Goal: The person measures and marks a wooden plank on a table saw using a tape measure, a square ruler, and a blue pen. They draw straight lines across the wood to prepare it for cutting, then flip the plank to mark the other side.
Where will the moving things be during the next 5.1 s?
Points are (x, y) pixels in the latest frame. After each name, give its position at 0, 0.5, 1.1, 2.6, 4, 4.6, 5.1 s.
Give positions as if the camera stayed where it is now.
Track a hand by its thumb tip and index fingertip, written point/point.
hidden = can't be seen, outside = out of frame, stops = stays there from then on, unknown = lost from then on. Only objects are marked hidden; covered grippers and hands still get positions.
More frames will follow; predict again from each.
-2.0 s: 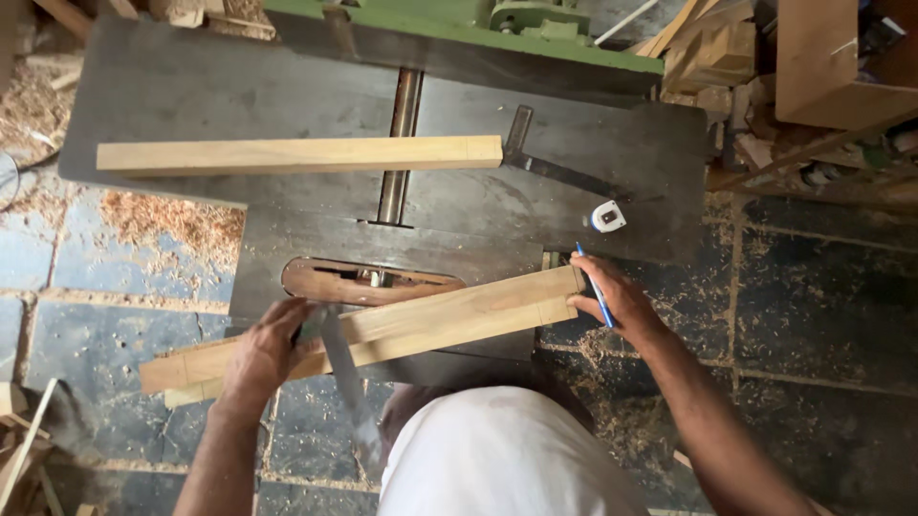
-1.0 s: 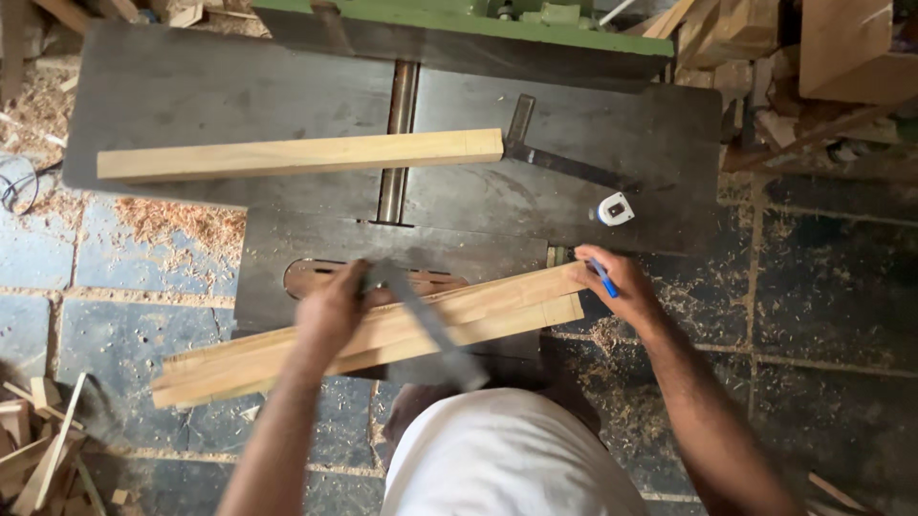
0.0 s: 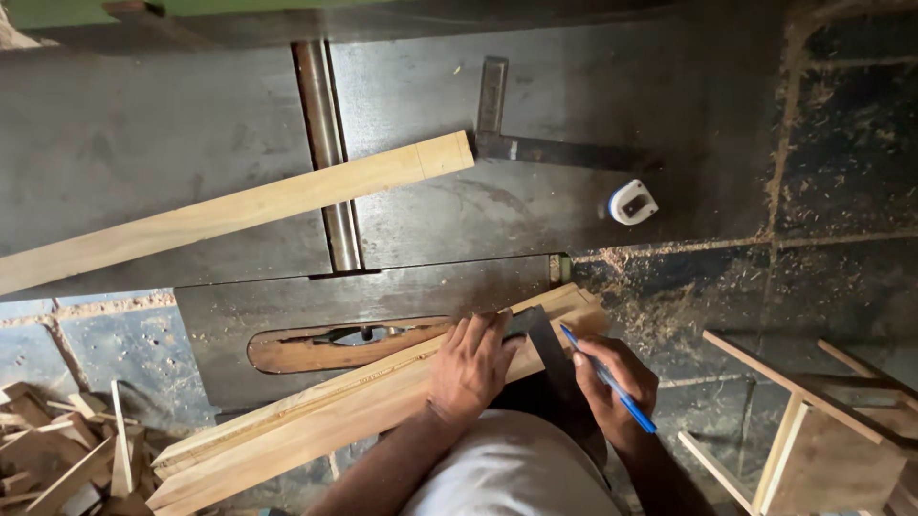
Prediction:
black metal try square: (551, 353) (550, 351) (552, 356) (584, 337) (424, 329) (236, 448) (242, 493)
blue pen: (608, 378) (599, 376) (615, 391) (632, 357) (645, 327) (642, 338) (672, 326)
reddish wooden plank: (376, 407) (378, 403) (375, 408) (391, 400) (365, 433) (350, 464) (357, 459)
left hand: (518, 346)/(505, 309) (519, 347)/(506, 309) (519, 346)/(504, 308) (551, 326)/(537, 294) (391, 340)/(381, 315) (325, 407)/(334, 398) (300, 423)/(315, 419)
right hand: (577, 355)/(584, 340) (571, 353)/(575, 336) (586, 366)/(586, 351) (604, 337)/(609, 320) (607, 320)/(606, 308) (599, 334)/(601, 326) (632, 304)/(619, 293)

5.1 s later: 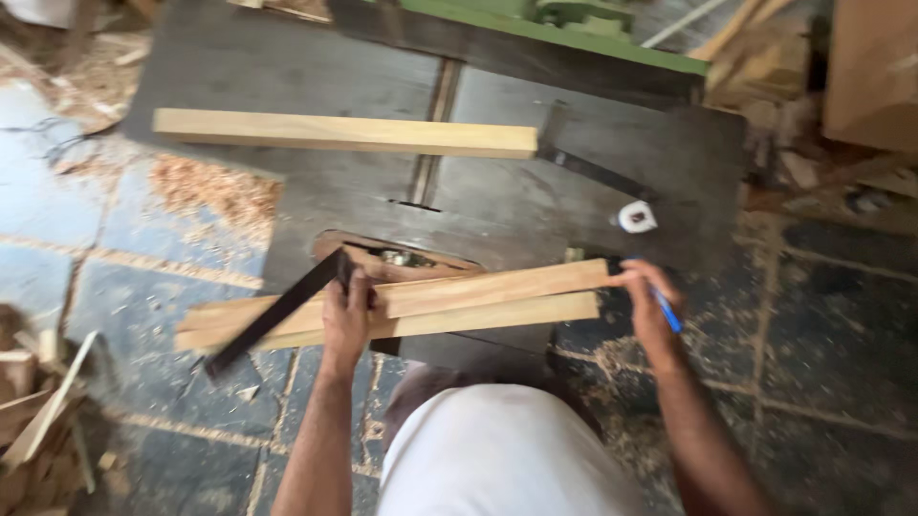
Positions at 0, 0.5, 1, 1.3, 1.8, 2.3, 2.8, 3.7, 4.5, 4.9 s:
black metal try square: (291, 304) (127, 361) (52, 293) (86, 173) (93, 166) (147, 282) (141, 298) (125, 310) (87, 326) (116, 262)
blue pen: (660, 301) (650, 288) (616, 251) (568, 209) (572, 210) (602, 287) (598, 294) (616, 278) (632, 279) (609, 234)
reddish wooden plank: (394, 301) (433, 304) (382, 253) (358, 190) (341, 158) stops
pale wooden plank: (394, 328) (394, 328) (394, 328) (394, 328) (394, 328) (378, 306) (386, 311) (394, 295) (390, 298) (388, 273)
knotty wooden plank: (396, 294) (396, 294) (396, 294) (396, 294) (396, 294) (381, 285) (386, 287) (393, 268) (393, 258) (393, 258)
left hand: (359, 270)/(364, 282) (202, 333)/(210, 346) (152, 262)/(163, 277) (164, 172)/(172, 185) (158, 160)/(158, 172) (187, 286)/(185, 301) (198, 308)/(203, 330) (204, 312)/(211, 325) (185, 318)/(190, 335) (186, 280)/(189, 306)
right hand: (633, 274)/(624, 270) (620, 280)/(624, 264) (587, 241)/(594, 227) (546, 194)/(558, 188) (548, 195)/(554, 186) (577, 276)/(586, 265) (578, 286)/(582, 276) (587, 271)/(586, 265) (601, 267)/(599, 266) (589, 231)/(591, 252)

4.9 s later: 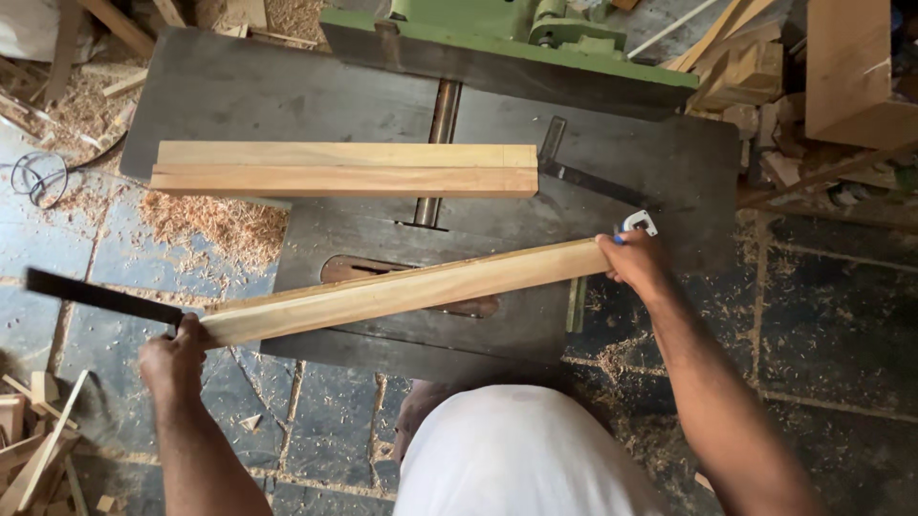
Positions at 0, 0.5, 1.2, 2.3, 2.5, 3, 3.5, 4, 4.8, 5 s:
black metal try square: (118, 301) (217, 265) (569, 252) (562, 235) (562, 236) (561, 235) (581, 234) (591, 237) stops
blue pen: (620, 238) (633, 248) (621, 277) (590, 270) (598, 292) (590, 227) (630, 268) (625, 259) (607, 218) (622, 212)
pale wooden plank: (404, 292) (427, 281) (431, 230) (436, 217) (436, 217) (436, 214) (446, 207) (447, 208) (443, 212) (437, 208)
left hand: (192, 315)/(195, 342) (229, 264)/(227, 260) (546, 230)/(544, 205) (543, 230)/(538, 207) (544, 230)/(537, 205) (544, 229)/(538, 205) (561, 222)/(556, 202) (572, 225)/(565, 203) stops
right hand: (599, 237)/(603, 257) (612, 235)/(610, 238) (597, 255)/(597, 251) (569, 257)/(576, 243) (573, 275)/(579, 263) (571, 220)/(572, 214) (607, 254)/(611, 247) (606, 246)/(612, 237) (598, 232)/(600, 229) (602, 215)/(603, 211)

